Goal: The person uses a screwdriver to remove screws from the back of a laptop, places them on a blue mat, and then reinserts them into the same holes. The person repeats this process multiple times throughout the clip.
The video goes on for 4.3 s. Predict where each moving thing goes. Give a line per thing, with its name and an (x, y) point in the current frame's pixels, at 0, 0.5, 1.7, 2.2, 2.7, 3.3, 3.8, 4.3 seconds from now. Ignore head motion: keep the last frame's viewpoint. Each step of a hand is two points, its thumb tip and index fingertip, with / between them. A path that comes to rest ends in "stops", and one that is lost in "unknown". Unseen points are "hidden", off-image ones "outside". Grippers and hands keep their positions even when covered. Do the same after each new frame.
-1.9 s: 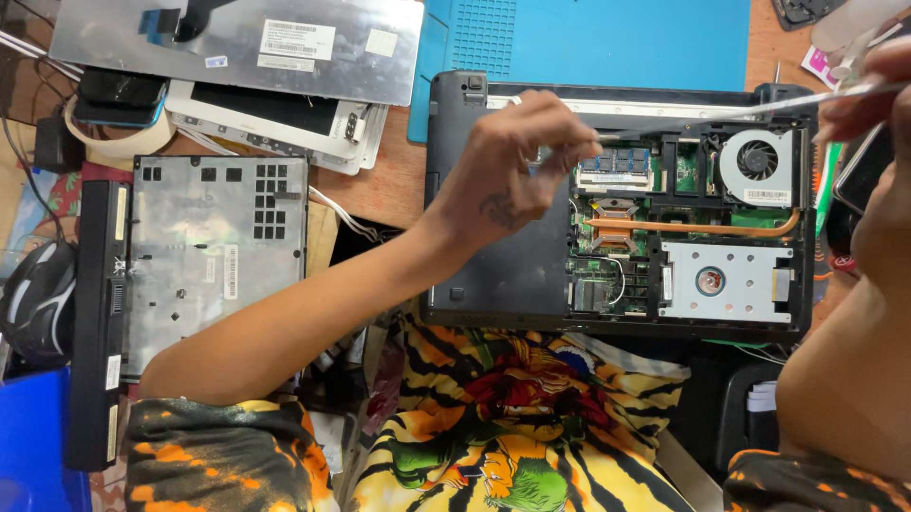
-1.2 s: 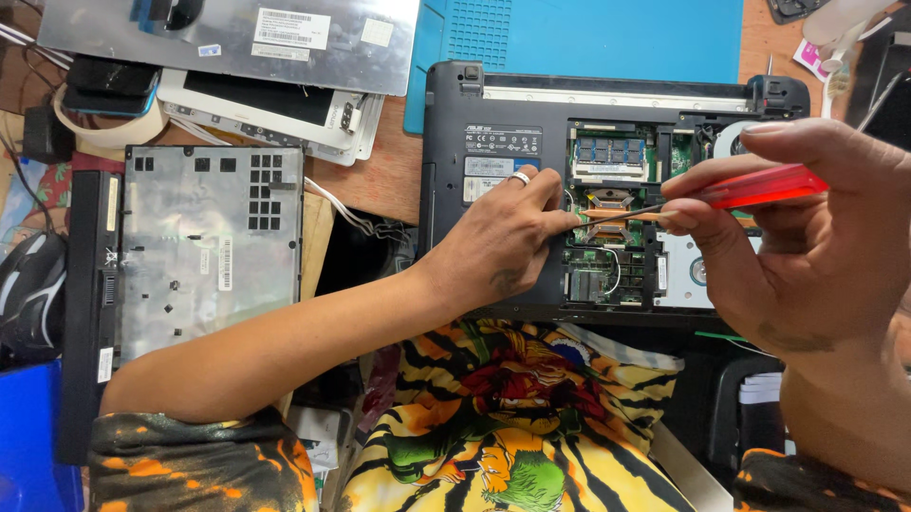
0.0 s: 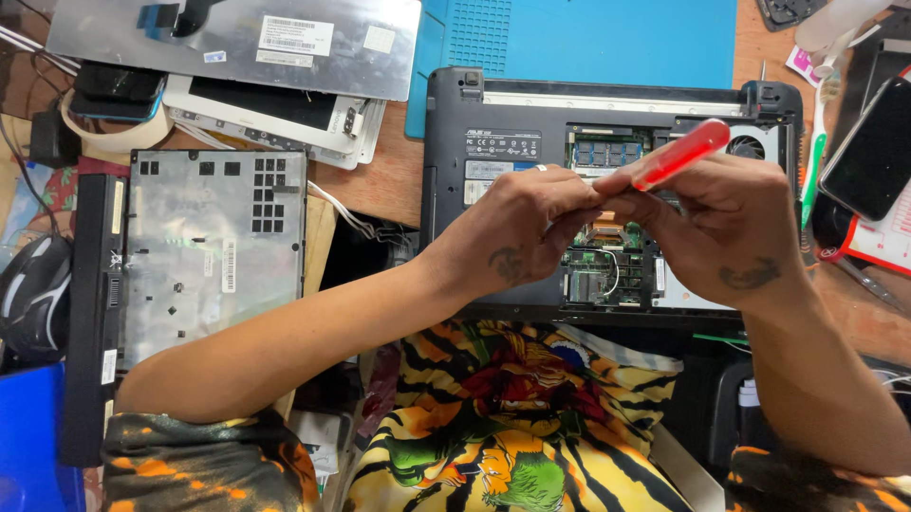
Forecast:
red-handled screwdriver: (658, 171) (654, 186) (677, 165) (772, 179) (759, 168) (769, 166) (824, 206) (811, 212)
left hand: (596, 214)/(606, 206) (576, 222)/(613, 212) (665, 200)/(738, 94) (494, 173)/(511, 139) (495, 172)/(514, 123) (537, 136)/(528, 132) (566, 175)/(579, 140) (559, 191)/(584, 157)
right hand: (614, 203)/(620, 181) (604, 212)/(612, 192) (640, 179)/(630, 169) (837, 184)/(801, 189) (811, 201)/(776, 168) (816, 191)/(790, 184) (867, 199)/(847, 206) (858, 190)/(844, 185)

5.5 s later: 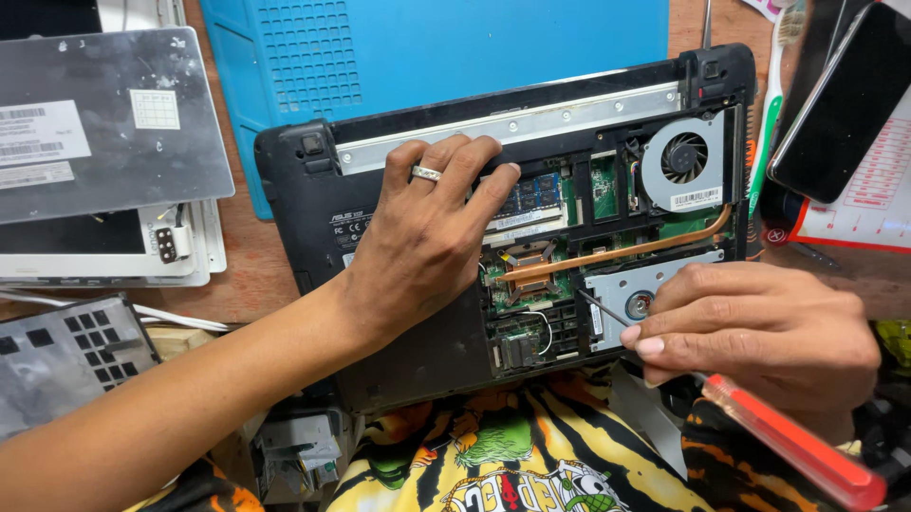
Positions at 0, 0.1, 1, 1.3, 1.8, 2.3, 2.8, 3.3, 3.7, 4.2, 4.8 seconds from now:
red-handled screwdriver: (723, 393) (716, 408) outside outside outside outside outside outside outside outside outside
tiny black screw: hidden hidden hidden outside (436, 9) (423, 30) (453, 29) hidden hidden hidden hidden
left hand: (462, 207)/(505, 166) (462, 206)/(504, 169) (467, 218)/(499, 175) (471, 173)/(471, 139) (463, 40)/outside (455, 31)/(444, 33) (464, 37)/(452, 41) (446, 22)/(439, 20) outside outside outside
right hand: (670, 369)/(654, 334) (635, 381)/(641, 336) outside outside outside outside outside outside outside outside outside

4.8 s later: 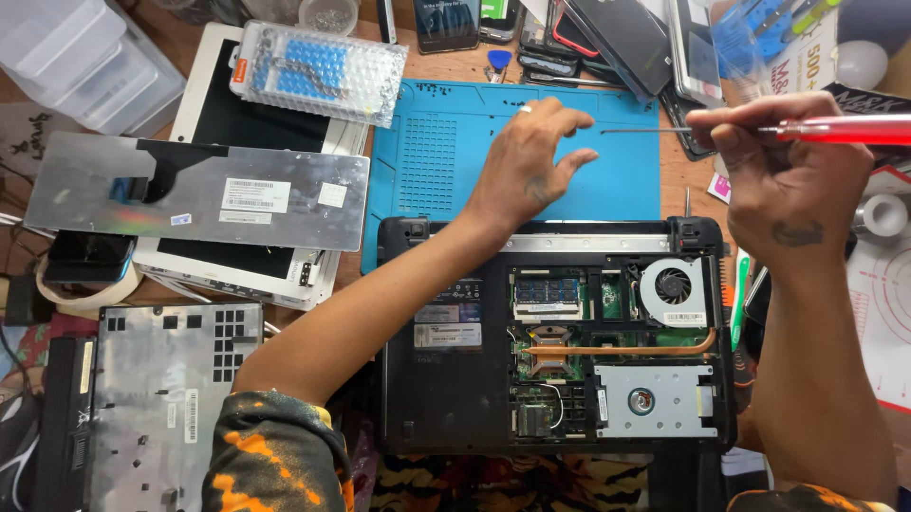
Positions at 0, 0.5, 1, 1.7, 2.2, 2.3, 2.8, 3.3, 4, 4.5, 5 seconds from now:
red-handled screwdriver: (783, 131) (793, 154) (819, 157) (746, 123) (773, 117) (767, 121) (752, 106) (767, 104) (774, 140) (770, 146) (782, 151)
tiny black screw: (604, 131) (583, 149) (584, 164) hidden hidden hidden hidden hidden hidden hidden hidden
left hand: (591, 154)/(584, 125) (582, 160)/(576, 153) (582, 169)/(584, 162) (552, 138)/(551, 134) (570, 137)/(568, 130) (576, 137)/(574, 131) (558, 128)/(558, 122) (564, 130)/(562, 116) (610, 144)/(599, 141) (613, 153)/(594, 150) (626, 166)/(604, 164)
right hand: (718, 122)/(744, 113) (721, 148)/(748, 144) (736, 147)/(764, 145) (712, 116)/(720, 119) (714, 113)/(729, 110) (706, 114)/(718, 111) (723, 106)/(727, 105) (715, 100)/(726, 105) (702, 131)/(727, 122) (703, 134)/(721, 132) (714, 145)/(727, 144)

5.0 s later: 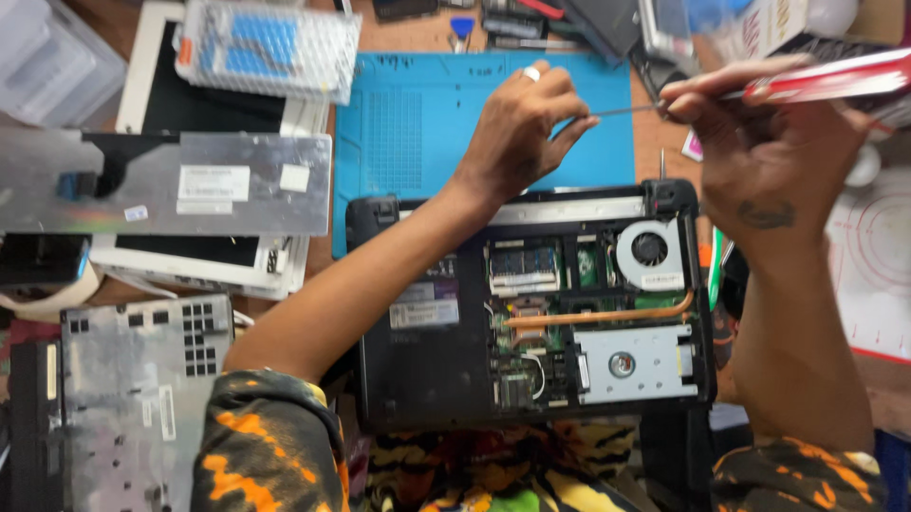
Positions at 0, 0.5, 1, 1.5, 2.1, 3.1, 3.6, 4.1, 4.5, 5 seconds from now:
red-handled screwdriver: (754, 91) (740, 256) (695, 345) (681, 353) (712, 401) (679, 341) (683, 348) outside (741, 21) (728, 18)
left hand: (599, 125)/(577, 125) (588, 282)/(575, 285) (541, 357)/(573, 336) (533, 358)/(577, 332) (753, 492)/(772, 423) (661, 455)/(784, 387) (694, 482)/(751, 444) (517, 178)/(526, 156) (526, 163)/(524, 162) (524, 162)/(518, 162)
right hand: (684, 91)/(697, 89) (680, 263)/(694, 263) (642, 343)/(673, 341) (635, 349)/(644, 345) (629, 357)/(639, 331) (641, 328)/(635, 339) (644, 318)/(644, 318) (798, 162)/(840, 151) (699, 25)/(698, 21) (684, 19)/(688, 19)

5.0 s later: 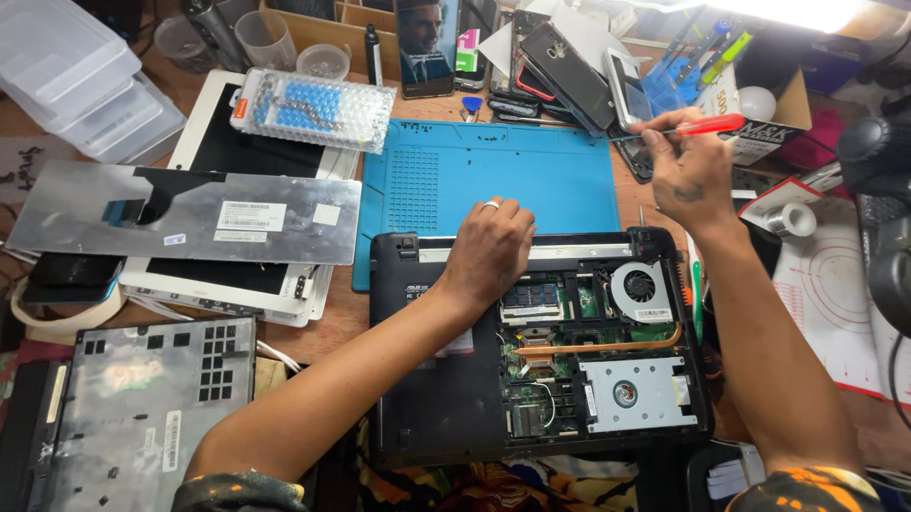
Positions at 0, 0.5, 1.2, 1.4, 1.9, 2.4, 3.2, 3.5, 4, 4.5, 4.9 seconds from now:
red-handled screwdriver: (680, 129) (706, 175) (699, 195) (715, 204) (787, 264) (769, 276) (737, 294) (667, 302) (644, 331) (647, 371) (659, 388)
tiny black screw: hidden (556, 187) (540, 219) (559, 224) (646, 261) (647, 274) (577, 297) (545, 314) (532, 357) (541, 384) (551, 396)
left hand: (531, 232)/(526, 232) (526, 220)/(519, 203) (535, 227)/(533, 218) (545, 230)/(545, 225) (613, 268)/(621, 259) (623, 284)/(624, 274) (565, 303)/(568, 296) (535, 320)/(539, 313) (513, 365)/(525, 356) (524, 391)/(527, 388) (534, 402)/(540, 395)
right hand: (648, 129)/(651, 129) (651, 178)/(659, 172) (639, 199)/(648, 196) (654, 206)/(658, 203) (717, 265)/(728, 257) (707, 274)/(718, 265) (650, 289)/(652, 283) (602, 311)/(608, 303) (577, 345)/(583, 336) (575, 375)/(581, 365) (590, 392)/(591, 371)

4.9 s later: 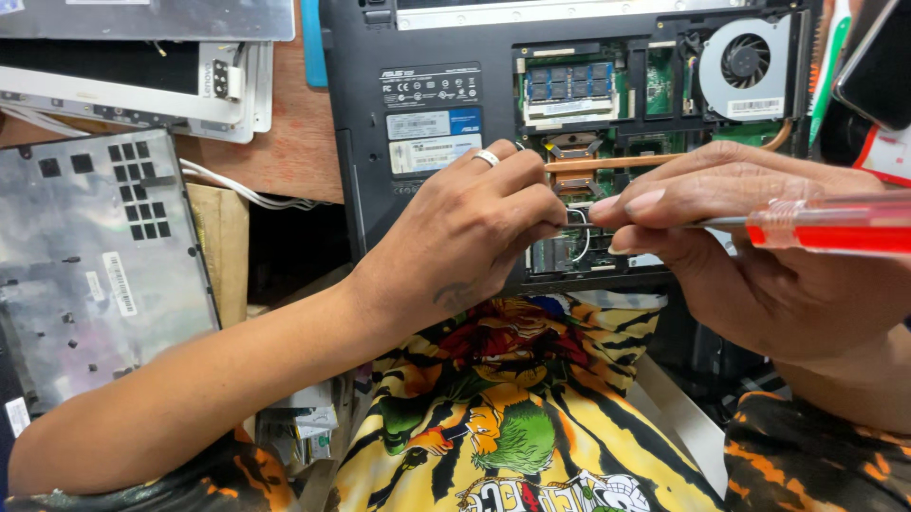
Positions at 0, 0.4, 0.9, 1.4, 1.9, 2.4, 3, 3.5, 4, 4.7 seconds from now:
red-handled screwdriver: (757, 225) (716, 257) (661, 262) (676, 271) (687, 302) (678, 317) (663, 333) (651, 333) (659, 342) (660, 307)
tiny black screw: (564, 226) (569, 268) (557, 273) hidden hidden hidden hidden hidden hidden hidden
left hand: (538, 231)/(547, 223) (543, 273)/(550, 268) (526, 285)/(540, 278) (501, 283)/(522, 275) (507, 286)/(516, 284) (499, 277)/(527, 272) (550, 305)/(554, 294) (536, 329)/(588, 299) (570, 313)/(555, 299) (571, 295)/(549, 271)
right hand: (627, 225)/(640, 191) (622, 256)/(625, 239) (595, 270)/(596, 253) (606, 269)/(605, 252) (612, 287)/(603, 268) (601, 298)/(582, 283) (554, 304)/(594, 294) (614, 310)/(609, 296) (596, 321)/(616, 299) (617, 287)/(622, 282)

